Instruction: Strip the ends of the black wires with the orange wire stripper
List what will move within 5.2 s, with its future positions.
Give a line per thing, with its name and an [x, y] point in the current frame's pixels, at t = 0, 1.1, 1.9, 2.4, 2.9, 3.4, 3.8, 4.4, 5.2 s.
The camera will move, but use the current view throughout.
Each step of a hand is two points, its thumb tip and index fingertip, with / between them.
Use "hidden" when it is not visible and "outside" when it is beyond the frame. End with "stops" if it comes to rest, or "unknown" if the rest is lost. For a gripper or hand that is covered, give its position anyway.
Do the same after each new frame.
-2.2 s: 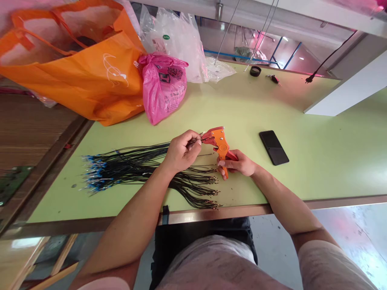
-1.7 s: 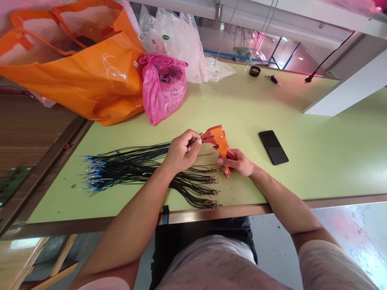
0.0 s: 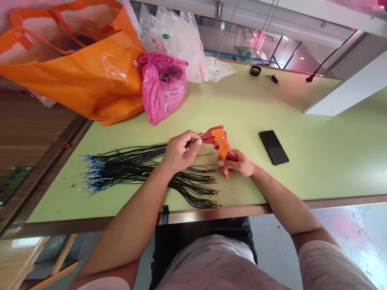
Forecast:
orange wire stripper: [222, 145] [225, 143] [237, 130] [237, 130] [236, 131] [236, 132] [235, 132] [234, 132] [229, 133]
black wire: [189, 144] [189, 143] [196, 161] hidden hidden hidden hidden hidden hidden
left hand: [202, 142]/[199, 145] [202, 142]/[201, 142] [211, 161]/[214, 158] [187, 148]/[187, 150] [188, 148]/[189, 148] [189, 147]/[189, 147] [189, 146]/[189, 149] [190, 147]/[190, 150] [198, 143]/[200, 143]
right hand: [218, 164]/[226, 168] [225, 167]/[217, 162] [230, 148]/[226, 143] [229, 148]/[225, 143] [229, 149]/[225, 144] [229, 149]/[225, 144] [228, 149]/[225, 145] [229, 149]/[224, 145] [223, 151]/[223, 142]

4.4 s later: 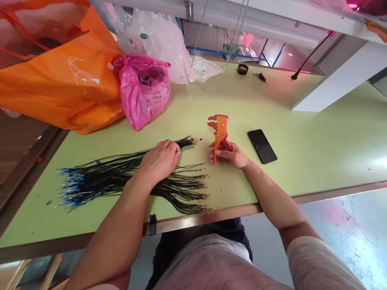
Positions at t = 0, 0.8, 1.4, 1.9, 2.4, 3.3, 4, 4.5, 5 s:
orange wire stripper: [221, 134] [216, 135] [215, 138] [206, 152] [207, 152] [206, 152] [208, 149] [226, 132] [228, 130]
black wire: hidden [175, 149] [172, 147] [170, 149] [171, 149] [170, 152] [171, 152] [175, 152] [183, 167]
left hand: [177, 152]/[178, 154] [184, 147]/[188, 147] [185, 145]/[183, 146] [184, 145]/[183, 147] [186, 147]/[183, 149] [185, 148]/[181, 151] [187, 148]/[182, 152] [188, 149]/[188, 151] [194, 169]/[199, 168]
right hand: [215, 152]/[212, 148] [211, 154]/[210, 145] [212, 162]/[207, 152] [207, 176]/[203, 169] [205, 175]/[203, 170] [204, 174]/[204, 171] [201, 169]/[214, 172] [222, 150]/[216, 145] [223, 147]/[219, 142]

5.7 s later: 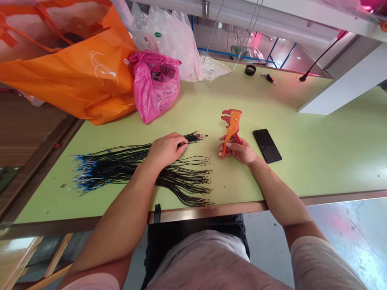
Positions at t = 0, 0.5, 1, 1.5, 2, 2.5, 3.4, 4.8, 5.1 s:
orange wire stripper: [233, 128] [232, 128] [229, 131] [219, 142] [215, 146] [215, 146] [214, 146] [218, 142] [231, 130]
black wire: hidden hidden [181, 142] [180, 142] [181, 144] [181, 145] [180, 145] [182, 142] [190, 157]
left hand: [185, 145]/[187, 145] [185, 145]/[185, 147] [187, 142]/[188, 141] [192, 141]/[191, 141] [194, 143]/[194, 143] [194, 143]/[193, 145] [193, 143]/[191, 146] [194, 142]/[193, 142] [200, 155]/[200, 157]
right hand: [227, 145]/[222, 140] [226, 145]/[222, 140] [224, 150]/[220, 144] [219, 163]/[213, 158] [218, 167]/[211, 162] [215, 166]/[212, 165] [213, 165]/[214, 166] [221, 163]/[213, 160] [227, 145]/[221, 142]

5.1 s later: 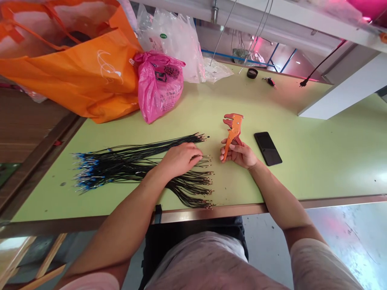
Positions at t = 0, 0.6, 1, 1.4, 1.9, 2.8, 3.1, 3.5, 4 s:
orange wire stripper: [234, 132] [230, 134] [229, 134] [229, 134] [229, 135] [218, 146] stops
left hand: [202, 156]/[201, 158] [189, 143]/[191, 144] [189, 145]/[192, 147] [190, 145]/[190, 148] [189, 142]/[190, 141] [198, 142]/[197, 145] stops
right hand: [230, 147]/[224, 144] [226, 151]/[221, 147] [226, 152]/[220, 147] [225, 152]/[220, 147] [225, 153]/[219, 148] [220, 169]/[214, 163] [220, 169]/[214, 163] [220, 169]/[214, 164] [217, 167]/[214, 166]

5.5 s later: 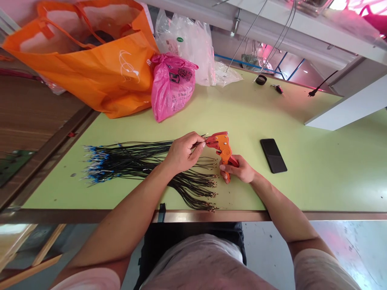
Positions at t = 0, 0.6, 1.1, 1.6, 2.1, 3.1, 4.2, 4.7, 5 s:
orange wire stripper: [224, 150] [224, 148] [242, 137] [239, 138] [239, 139] [235, 140] [225, 150] stops
black wire: [193, 147] [193, 146] [196, 150] [196, 162] hidden hidden hidden hidden hidden
left hand: [204, 144]/[203, 148] [204, 144]/[203, 147] [206, 150]/[206, 151] [206, 163]/[210, 163] [190, 146]/[191, 148] [195, 141]/[195, 142] [206, 145]/[204, 145] stops
right hand: [220, 168]/[225, 172] [219, 167]/[227, 170] [236, 152]/[229, 148] [235, 153]/[228, 149] [234, 154]/[228, 149] [230, 158]/[225, 152] [225, 173]/[218, 167] [224, 173]/[220, 169] [221, 170]/[220, 170]

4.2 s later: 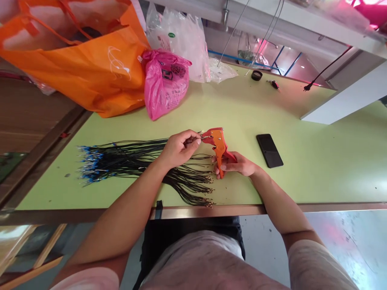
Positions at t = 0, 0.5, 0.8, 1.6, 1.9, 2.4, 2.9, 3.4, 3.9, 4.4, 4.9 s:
orange wire stripper: [220, 147] [220, 148] [220, 149] [219, 148] [221, 145] [237, 134] [236, 134] [235, 135] [233, 135] [232, 135] [231, 137]
black wire: [188, 143] [189, 144] [188, 143] [187, 144] [188, 144] [190, 147] [192, 159] hidden hidden hidden hidden
left hand: [201, 142]/[200, 143] [202, 142]/[199, 144] [201, 143]/[198, 144] [199, 141]/[198, 145] [199, 141]/[199, 145] [200, 146]/[201, 147] [202, 161]/[206, 159] [176, 149]/[176, 152] [184, 146]/[184, 150] [193, 147]/[193, 149] [192, 144]/[191, 147]
right hand: [221, 170]/[214, 164] [220, 169]/[216, 166] [217, 166]/[216, 167] [215, 165]/[220, 169] [214, 162]/[224, 167] [232, 149]/[226, 146] [231, 149]/[225, 146] [229, 150]/[225, 146] [229, 151]/[224, 147] [228, 152]/[223, 148] [225, 155]/[222, 150]

